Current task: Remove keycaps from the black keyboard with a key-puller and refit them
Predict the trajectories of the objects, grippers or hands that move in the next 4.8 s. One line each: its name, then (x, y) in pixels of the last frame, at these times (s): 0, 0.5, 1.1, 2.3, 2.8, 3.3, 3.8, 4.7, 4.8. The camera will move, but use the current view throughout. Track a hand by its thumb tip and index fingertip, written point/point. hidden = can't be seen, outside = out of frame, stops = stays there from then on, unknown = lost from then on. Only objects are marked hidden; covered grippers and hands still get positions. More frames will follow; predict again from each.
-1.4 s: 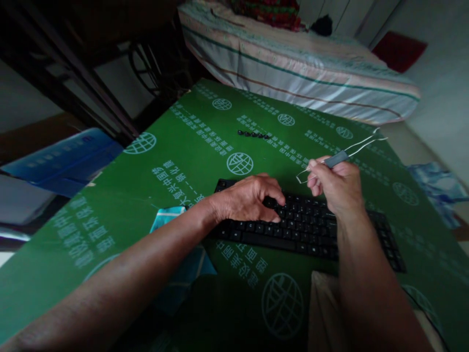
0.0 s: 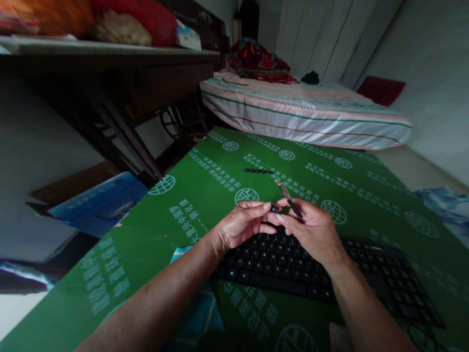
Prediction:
wire key puller with dark handle: (293, 206) (290, 210) (285, 214) (287, 215) (302, 205) (306, 176) (279, 168) stops
black keycap: (274, 208) (274, 217) (273, 218) (274, 218) (286, 210) (296, 183) (271, 172) stops
left hand: (272, 207)/(278, 212) (275, 211)/(278, 221) (274, 210)/(281, 215) (274, 214)/(274, 223) (262, 196)/(270, 201) (237, 182)/(239, 188) (241, 188)/(242, 198) stops
right hand: (279, 216)/(275, 210) (276, 223)/(269, 213) (273, 224)/(273, 223) (273, 223)/(271, 222) (287, 213)/(285, 211) (295, 185)/(297, 183) (272, 177)/(274, 175) stops

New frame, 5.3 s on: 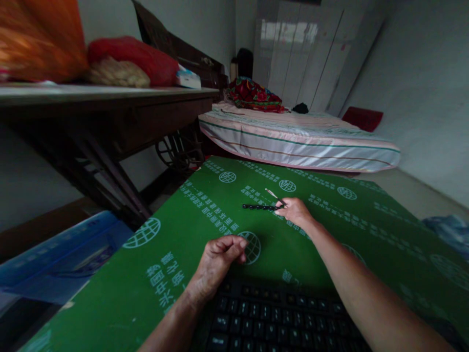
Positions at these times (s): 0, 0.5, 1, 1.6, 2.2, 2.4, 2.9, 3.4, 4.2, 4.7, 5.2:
wire key puller with dark handle: (282, 202) (309, 198) (360, 269) (363, 279) (354, 291) (335, 271) (329, 272) (341, 272) (321, 287) (316, 283) (318, 286)
left hand: (248, 243)/(248, 252) (249, 243)/(249, 250) (256, 250)/(253, 249) (257, 250)/(255, 249) (306, 302)/(306, 302) (298, 287)/(295, 294) (306, 297)/(300, 304) (295, 281)/(292, 291) (297, 286)/(293, 292) (298, 287)/(294, 295) (297, 302)/(312, 294)
right hand: (276, 213)/(276, 208) (304, 192)/(295, 205) (334, 265)/(324, 271) (337, 273)/(326, 281) (327, 288)/(313, 282) (319, 276)/(312, 287) (315, 274)/(308, 256) (334, 275)/(326, 273) (314, 297)/(308, 301) (301, 286)/(308, 293) (312, 289)/(311, 284)

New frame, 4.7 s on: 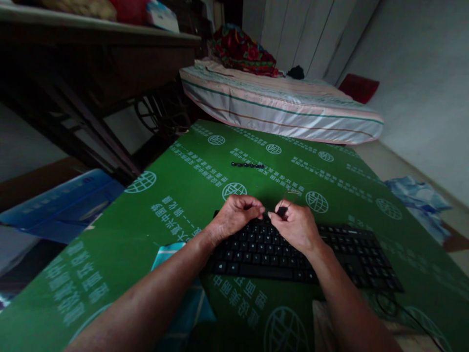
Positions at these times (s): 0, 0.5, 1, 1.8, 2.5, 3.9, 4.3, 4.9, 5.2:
wire key puller with dark handle: (281, 211) (282, 213) (286, 214) (294, 209) (290, 207) (274, 168) (271, 167) stops
black keycap: hidden hidden hidden (271, 213) (268, 206) (266, 170) (262, 168) stops
left hand: (266, 210)/(264, 217) (266, 223)/(277, 218) (270, 224)/(275, 229) (275, 219)/(277, 216) (274, 211)/(264, 207) (271, 218)/(269, 213) stops
right hand: (270, 214)/(276, 218) (278, 215)/(277, 212) (280, 216)/(281, 215) (278, 205)/(287, 208) (279, 204)/(273, 200) (267, 171)/(268, 170) (262, 171)/(265, 169) stops

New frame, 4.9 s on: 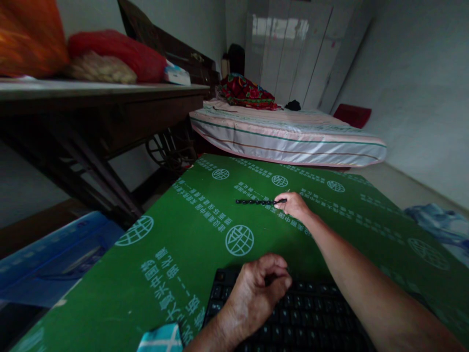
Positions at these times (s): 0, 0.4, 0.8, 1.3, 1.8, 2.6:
wire key puller with dark handle: (281, 200) (281, 201) (281, 201) (282, 200) (335, 227) (333, 275)
right hand: (274, 207)/(273, 203) (275, 207)/(273, 203) (275, 207)/(274, 203) (274, 205)/(274, 200) (320, 213)/(305, 215) (309, 275)/(307, 289)

